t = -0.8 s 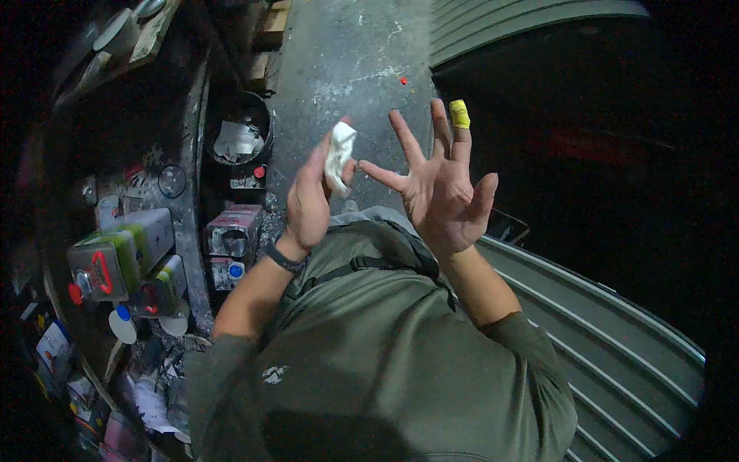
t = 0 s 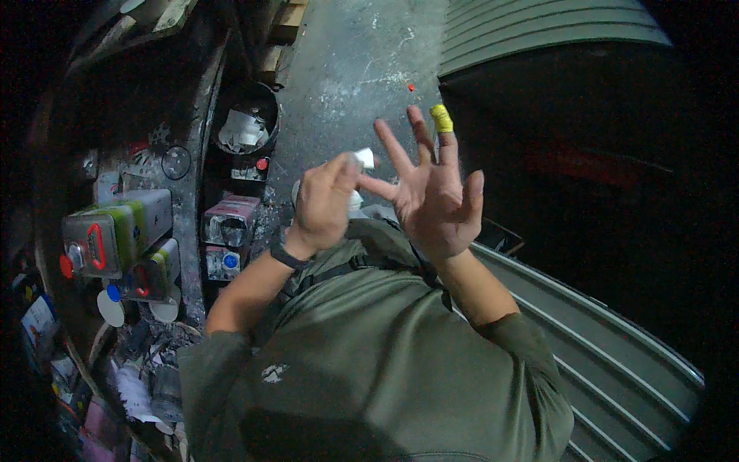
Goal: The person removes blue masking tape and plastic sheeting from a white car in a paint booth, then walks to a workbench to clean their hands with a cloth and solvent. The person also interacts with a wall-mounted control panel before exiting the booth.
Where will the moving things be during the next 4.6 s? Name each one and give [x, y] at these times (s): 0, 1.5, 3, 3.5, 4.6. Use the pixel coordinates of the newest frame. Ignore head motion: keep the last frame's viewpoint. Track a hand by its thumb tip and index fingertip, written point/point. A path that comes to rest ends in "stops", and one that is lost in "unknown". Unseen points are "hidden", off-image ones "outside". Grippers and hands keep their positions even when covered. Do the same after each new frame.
white cloth: [359, 173] [313, 143] hidden hidden hidden
left hand: [342, 154]/[364, 159] [300, 132]/[324, 137] [317, 168]/[309, 170] [360, 106]/[351, 108] outside
right hand: [491, 179]/[441, 107] [354, 248]/[359, 157] [448, 169]/[439, 168] [464, 99]/[458, 101] outside

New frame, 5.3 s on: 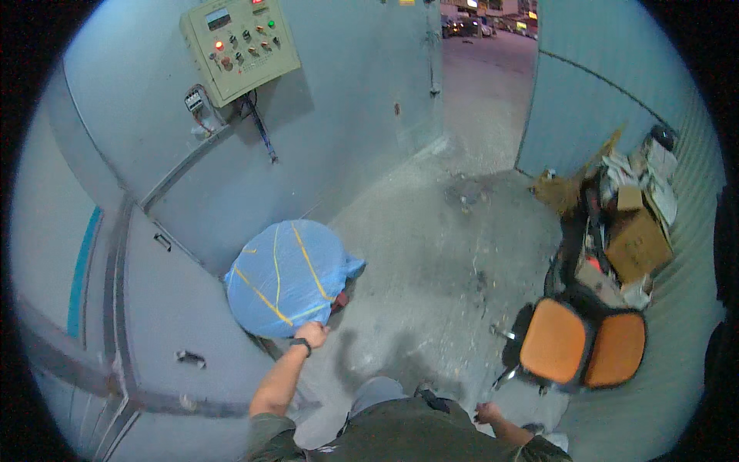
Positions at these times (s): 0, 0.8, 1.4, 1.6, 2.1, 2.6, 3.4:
left hand: [328, 327]/[321, 330] [230, 59]/[220, 67] [210, 45]/[198, 54] [217, 42]/[205, 52] [256, 38]/[253, 38] [241, 70]/[231, 58] [183, 121]/[176, 116]
right hand: [471, 413]/[477, 410] [457, 259]/[463, 262] [422, 163]/[424, 164] [404, 173]/[404, 172] [310, 73]/[307, 62] [282, 40]/[279, 32] [282, 42]/[282, 31]

